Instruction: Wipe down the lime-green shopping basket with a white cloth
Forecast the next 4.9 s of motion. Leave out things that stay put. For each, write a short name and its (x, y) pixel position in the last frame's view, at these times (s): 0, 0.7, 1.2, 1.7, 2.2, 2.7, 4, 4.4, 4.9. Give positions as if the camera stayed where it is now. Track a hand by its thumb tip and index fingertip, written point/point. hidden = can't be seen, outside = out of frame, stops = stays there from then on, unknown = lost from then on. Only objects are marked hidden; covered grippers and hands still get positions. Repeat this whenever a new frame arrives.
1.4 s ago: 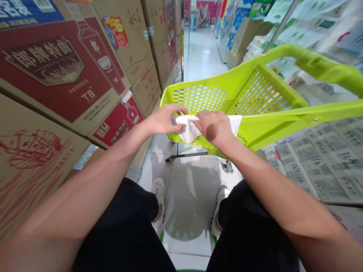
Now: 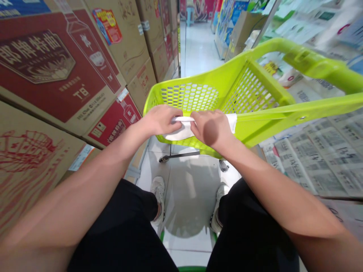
lime-green shopping cart: (224, 112) (230, 112) (226, 110) (227, 109) (227, 108) (231, 104) (225, 109) (225, 109) (224, 116)
white cloth: (196, 127) (230, 123) (260, 117) (248, 119) (238, 122) (291, 103) (255, 63) (259, 57) (241, 78)
left hand: (180, 124)/(178, 123) (197, 133)/(195, 128) (191, 130)/(193, 117) (187, 128)/(191, 117) (187, 127)/(184, 123) (173, 107)/(170, 95) (196, 49)/(191, 37) (213, 56)/(202, 17) (222, 79)/(212, 52)
right hand: (194, 122)/(195, 122) (219, 127)/(221, 123) (246, 104)/(248, 112) (238, 109)/(242, 115) (226, 121)/(230, 115) (299, 96)/(300, 92) (329, 22)/(329, 18) (341, 13)/outside (284, 42)/(273, 32)

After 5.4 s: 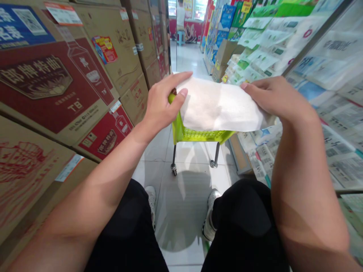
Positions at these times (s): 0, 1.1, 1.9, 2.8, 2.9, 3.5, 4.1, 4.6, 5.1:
lime-green shopping cart: (201, 133) (195, 128) (198, 128) (199, 119) (199, 119) (199, 118) (193, 112) (199, 117) (214, 113)
white cloth: (222, 106) (235, 109) (237, 105) (244, 115) (244, 115) (236, 112) (229, 109) (258, 98) (294, 101)
left hand: (192, 88)/(193, 77) (194, 99)/(197, 77) (194, 99)/(198, 80) (194, 96)/(196, 90) (195, 96)/(195, 99) (192, 98)/(186, 109) (139, 67)/(141, 82) (221, 130)/(221, 98) (198, 107)/(196, 100)
right hand: (244, 88)/(248, 101) (257, 94)/(255, 99) (264, 78)/(258, 80) (297, 67)/(294, 51) (259, 67)/(252, 65) unknown

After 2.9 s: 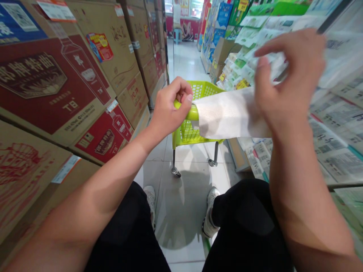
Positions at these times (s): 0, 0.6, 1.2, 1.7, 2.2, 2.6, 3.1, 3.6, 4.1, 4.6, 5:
lime-green shopping cart: (197, 117) (198, 116) (192, 110) (198, 115) (212, 110) (213, 114) (208, 114) (203, 112) (205, 109) (207, 110) (209, 110)
white cloth: (241, 113) (233, 110) (227, 107) (255, 96) (290, 98) (222, 120) (208, 120) (207, 120) (203, 118) (236, 127) (208, 121)
left hand: (194, 94)/(193, 97) (190, 96)/(184, 107) (136, 64)/(138, 81) (220, 128)/(219, 96) (197, 105)/(194, 98) (182, 104)/(178, 101) (164, 91)/(163, 95) (165, 84)/(159, 93) (171, 86)/(168, 90) (171, 87)/(168, 92) (174, 89)/(169, 93)

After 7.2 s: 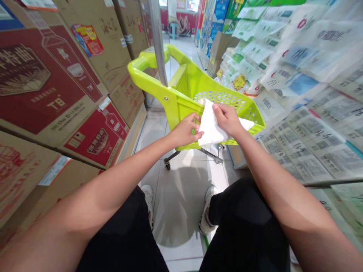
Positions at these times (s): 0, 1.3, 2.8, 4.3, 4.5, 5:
lime-green shopping cart: (199, 102) (195, 105) (171, 100) (182, 102) (181, 101) (191, 107)
white cloth: (216, 125) (226, 132) (187, 136) (175, 145) (177, 143) (178, 150)
left hand: (202, 133)/(194, 136) (188, 108)/(187, 90) (163, 120)/(159, 121) (161, 116)/(166, 107) (157, 114)/(162, 106) (168, 119)/(172, 104)
right hand: (213, 106)/(211, 117) (223, 125)/(223, 124) (204, 119)/(208, 117) (156, 136)/(166, 135) (162, 138)/(171, 137) (158, 141)/(167, 141)

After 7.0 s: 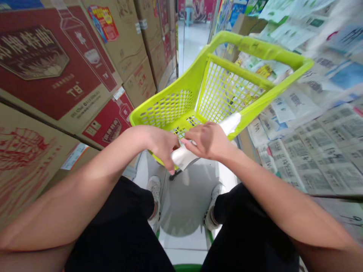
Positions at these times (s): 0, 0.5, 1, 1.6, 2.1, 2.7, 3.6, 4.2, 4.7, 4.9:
lime-green shopping cart: (204, 110) (204, 106) (219, 99) (222, 95) (223, 94) (221, 91) (218, 91) (220, 94) (221, 92) (223, 95)
white cloth: (201, 144) (219, 124) (219, 115) (217, 117) (214, 116) (223, 110) (197, 119) (208, 115) (206, 115) (238, 106)
left hand: (173, 171)/(175, 163) (174, 151)/(174, 154) (179, 126)/(174, 126) (180, 128)/(174, 121) (182, 127)/(176, 119) (187, 126)/(181, 118) (182, 120)/(178, 119) (181, 123)/(175, 119) (183, 116)/(174, 117) (179, 114)/(174, 113)
right hand: (185, 135)/(192, 137) (212, 112)/(218, 117) (207, 103)/(210, 109) (196, 110)/(206, 115) (191, 117)/(207, 114) (211, 100)/(219, 108) (189, 119)/(189, 112) (201, 110)/(203, 110) (192, 117)/(195, 107) (224, 104)/(227, 100)

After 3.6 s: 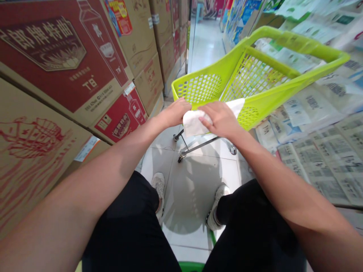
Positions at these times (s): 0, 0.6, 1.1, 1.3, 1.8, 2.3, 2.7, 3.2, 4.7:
lime-green shopping cart: (233, 91) (234, 93) (235, 92) (237, 95) (237, 95) (234, 96) (228, 97) (226, 101) (219, 130)
white cloth: (209, 119) (220, 115) (219, 115) (252, 107) (225, 112) (244, 107) (245, 106) (301, 92) (263, 93)
left hand: (193, 119)/(188, 117) (191, 122)/(186, 117) (194, 114)/(184, 115) (190, 112)/(184, 111) (196, 108)/(191, 109) (196, 110)/(190, 108) (199, 110)/(193, 106) (187, 107)/(185, 104) (235, 78)/(220, 16)
right hand: (201, 118)/(201, 111) (214, 110)/(215, 109) (204, 117)/(207, 106) (237, 104)/(240, 101) (214, 110)/(214, 103) (229, 103)/(229, 100) (233, 103)/(231, 103) (301, 94)/(300, 87) (355, 69)/(333, 54)

